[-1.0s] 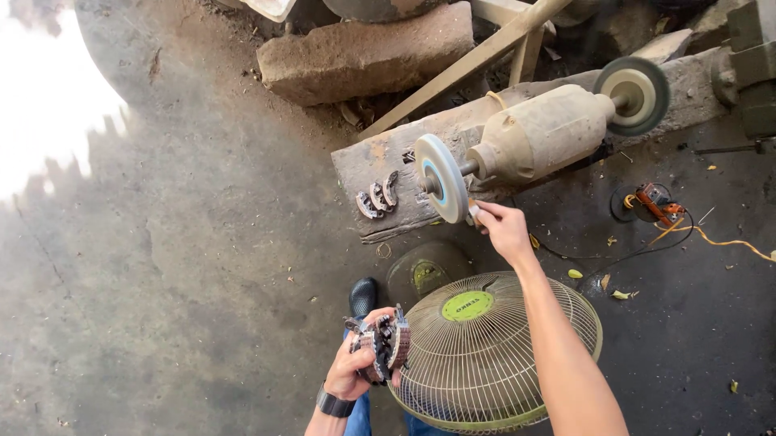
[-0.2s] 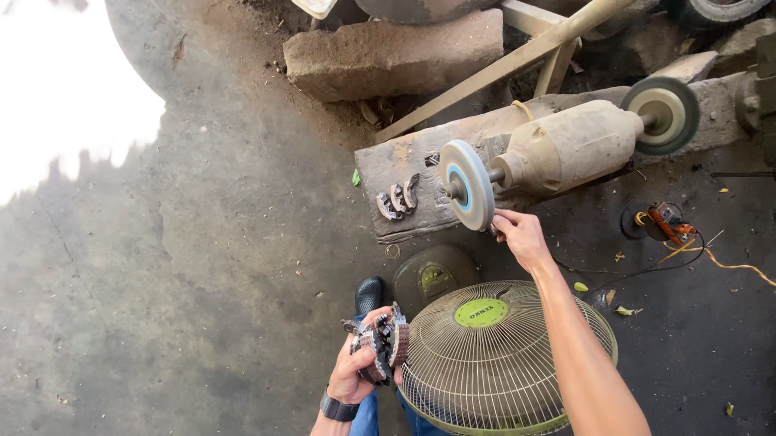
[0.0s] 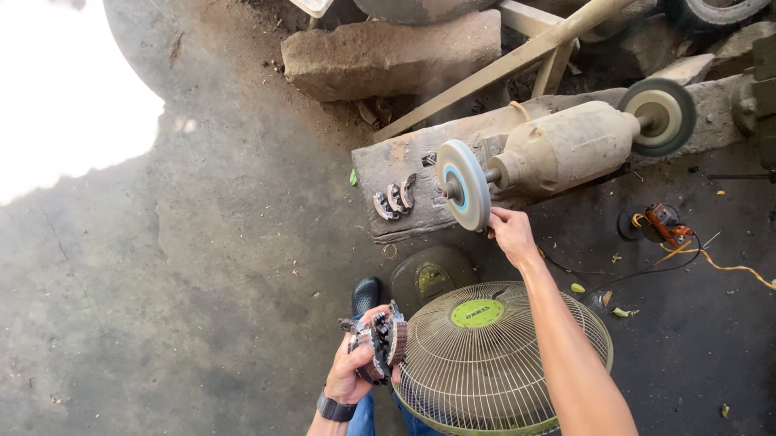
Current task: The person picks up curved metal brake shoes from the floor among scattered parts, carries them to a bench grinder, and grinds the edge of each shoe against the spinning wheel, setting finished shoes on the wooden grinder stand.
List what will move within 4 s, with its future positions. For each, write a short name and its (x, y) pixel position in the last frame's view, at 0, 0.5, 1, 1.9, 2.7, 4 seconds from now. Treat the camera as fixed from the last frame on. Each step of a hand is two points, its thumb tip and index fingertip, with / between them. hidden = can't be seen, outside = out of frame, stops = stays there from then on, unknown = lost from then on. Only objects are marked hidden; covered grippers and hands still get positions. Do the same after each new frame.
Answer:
curved metal brake shoe: (491, 223) (491, 224) (490, 225) (497, 226) (482, 235) (489, 286)
bunch of curved metal brake shoes: (380, 343) (376, 342) (378, 339) (382, 338) (385, 314) (401, 307)
left hand: (368, 347)/(388, 308) (364, 344)/(383, 306) (366, 341)/(385, 304) (369, 341)/(387, 300) (379, 311)/(391, 281) (396, 302)/(405, 277)
right hand: (482, 214)/(476, 212) (486, 211)/(479, 209) (492, 222)/(484, 212) (501, 222)/(491, 214) (489, 231)/(478, 222) (508, 291)/(490, 273)

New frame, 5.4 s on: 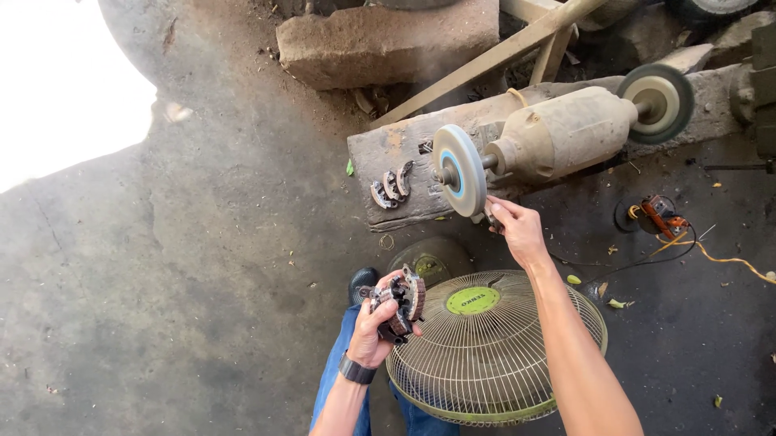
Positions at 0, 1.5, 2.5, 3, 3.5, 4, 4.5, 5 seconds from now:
curved metal brake shoe: (492, 216) (497, 215) (511, 214) (507, 207) (512, 231) (509, 213) (424, 223) (425, 176)
bunch of curved metal brake shoes: (398, 305) (400, 300) (403, 301) (401, 302) (396, 303) (401, 302) (387, 307) (368, 301)
left hand: (392, 301)/(402, 271) (394, 297)/(402, 265) (396, 301)/(405, 267) (395, 300)/(405, 268) (390, 300)/(400, 267) (394, 300)/(404, 266) (379, 308)/(385, 274) (358, 306)/(365, 268)
right hand: (493, 205)/(485, 197) (499, 207)/(491, 197) (514, 207)/(505, 196) (510, 198)/(500, 188) (527, 225)/(511, 213) (513, 207)/(503, 197) (420, 226)/(424, 214) (418, 218)/(414, 210)

